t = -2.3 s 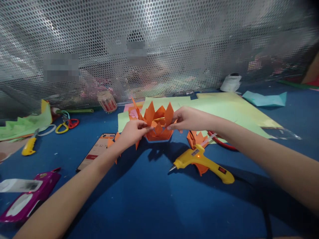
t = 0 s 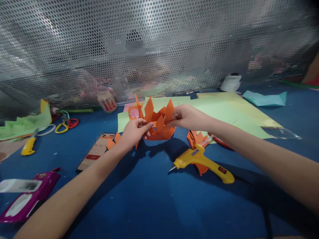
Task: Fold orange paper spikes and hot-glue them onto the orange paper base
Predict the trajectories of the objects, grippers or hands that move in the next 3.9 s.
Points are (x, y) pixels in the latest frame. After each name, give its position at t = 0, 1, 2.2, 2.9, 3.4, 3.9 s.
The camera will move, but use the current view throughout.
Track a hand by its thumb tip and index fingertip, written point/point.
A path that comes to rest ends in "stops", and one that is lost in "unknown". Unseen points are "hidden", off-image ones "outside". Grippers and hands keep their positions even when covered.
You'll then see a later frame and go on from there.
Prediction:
orange paper crown-shaped base: (159, 125) (161, 124) (162, 124) (164, 122) (159, 123) (158, 124)
folded orange paper spike: hidden hidden hidden hidden (187, 119) (178, 135)
left hand: (157, 123)/(148, 128) (149, 122)/(146, 119) (150, 133)/(151, 131) (158, 137)/(159, 128) (141, 129)/(142, 129) (172, 132)/(161, 134)

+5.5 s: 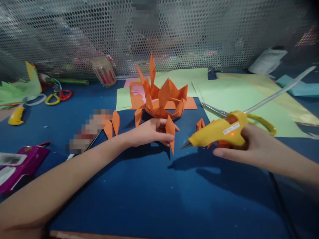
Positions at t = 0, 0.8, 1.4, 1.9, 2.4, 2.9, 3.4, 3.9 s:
yellow hot glue gun: hidden (241, 132) (251, 124) (238, 130) (230, 134) stops
folded orange paper spike: (170, 133) (171, 135) (182, 133) (182, 139) stops
left hand: (177, 140)/(179, 134) (177, 144)/(175, 138) (179, 139)/(184, 138) (178, 140)/(169, 135) (177, 140)/(174, 136) (176, 138)/(176, 133) stops

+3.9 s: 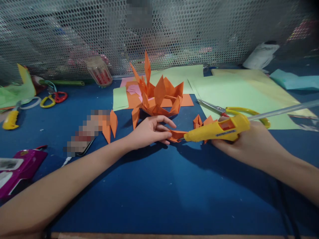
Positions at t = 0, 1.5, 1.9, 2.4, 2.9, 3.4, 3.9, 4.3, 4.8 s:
yellow hot glue gun: (226, 129) (225, 124) (223, 124) (226, 124) (226, 125) (243, 115) (240, 110) (237, 112) (236, 113)
folded orange paper spike: (177, 136) (178, 134) (178, 134) (175, 134) (176, 134) (177, 133) (177, 143) (178, 145) (177, 133)
left hand: (172, 135)/(174, 130) (173, 136)/(178, 123) (174, 135)/(178, 124) (173, 135)/(178, 124) (173, 134)/(178, 125) (175, 134)/(174, 131) (177, 139)/(174, 134) (176, 140)/(174, 132) (177, 138)/(177, 134)
right hand: (212, 136)/(219, 138) (211, 133)/(219, 136) (212, 134)/(216, 135) (211, 136)/(218, 138) (212, 135)/(221, 135) (218, 127)/(228, 130) (215, 123)/(230, 134) (214, 126)/(228, 133) (212, 127)/(223, 129)

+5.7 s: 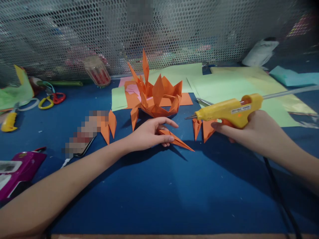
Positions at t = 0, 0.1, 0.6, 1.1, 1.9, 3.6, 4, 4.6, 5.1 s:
yellow hot glue gun: (236, 111) (237, 111) (238, 109) (239, 109) (236, 111) (238, 118) (233, 125) (226, 136) (223, 140)
folded orange paper spike: (175, 139) (175, 140) (177, 135) (174, 143) (176, 151) (173, 149) (170, 140) (167, 144) (166, 143)
left hand: (175, 139)/(177, 129) (175, 139)/(176, 128) (174, 136)/(181, 129) (172, 142)/(177, 140) (168, 156)/(180, 156) (172, 151)/(170, 151) (171, 141)/(172, 143) (172, 147)/(165, 148) (173, 147)/(166, 143)

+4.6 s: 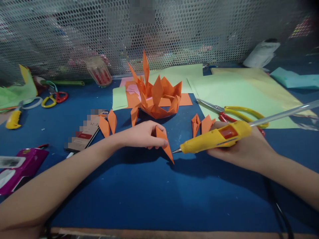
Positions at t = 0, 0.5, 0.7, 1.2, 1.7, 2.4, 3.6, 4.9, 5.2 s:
yellow hot glue gun: (223, 136) (220, 140) (220, 140) (221, 139) (221, 140) (225, 120) (229, 118) (249, 106) (248, 106)
folded orange paper spike: (165, 143) (164, 142) (163, 142) (163, 142) (164, 143) (165, 138) (158, 141) stops
folded orange paper spike: (135, 116) (135, 116) (135, 116) (135, 116) (135, 116) (135, 116) (144, 136) (139, 139) (140, 135)
left hand: (170, 146)/(163, 147) (170, 146)/(164, 142) (170, 146)/(163, 144) (169, 146)/(162, 144) (169, 146)/(164, 147) (171, 144)/(164, 143) (143, 140)/(145, 125) (140, 136)/(137, 134) (146, 128)/(138, 123)
right hand: (208, 145)/(213, 141) (206, 146)/(211, 144) (206, 146)/(211, 144) (206, 146)/(211, 144) (206, 146)/(211, 144) (203, 136)/(210, 140) (206, 133)/(219, 142) (215, 121)/(234, 135) (214, 122)/(232, 137)

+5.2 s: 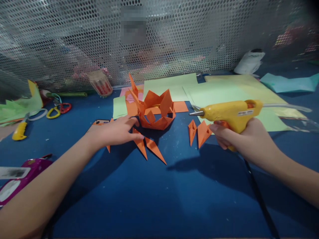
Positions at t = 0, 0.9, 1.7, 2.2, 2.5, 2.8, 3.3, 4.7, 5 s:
yellow hot glue gun: (236, 114) (204, 146) (203, 147) (205, 147) (207, 147) (208, 148) (211, 148) (203, 145) (205, 154)
folded orange paper spike: (155, 149) (163, 160) (164, 160) (163, 160) (163, 160) (163, 160) (163, 159) (162, 141) (159, 137)
folded orange paper spike: (140, 143) (135, 131) stops
left hand: (145, 135)/(138, 131) (160, 156)/(161, 161) (160, 157)/(163, 158) (160, 157)/(162, 159) (160, 157)/(162, 158) (160, 156)/(162, 158) (157, 156)/(162, 158) (165, 138)/(166, 127) (165, 137)/(164, 122)
right hand: (207, 129)/(225, 142) (198, 152)/(202, 152) (197, 151)/(200, 151) (198, 150)/(204, 152) (200, 151)/(206, 153) (200, 151)/(205, 152) (201, 152)/(206, 153) (197, 142)/(220, 153) (166, 136)/(170, 142)

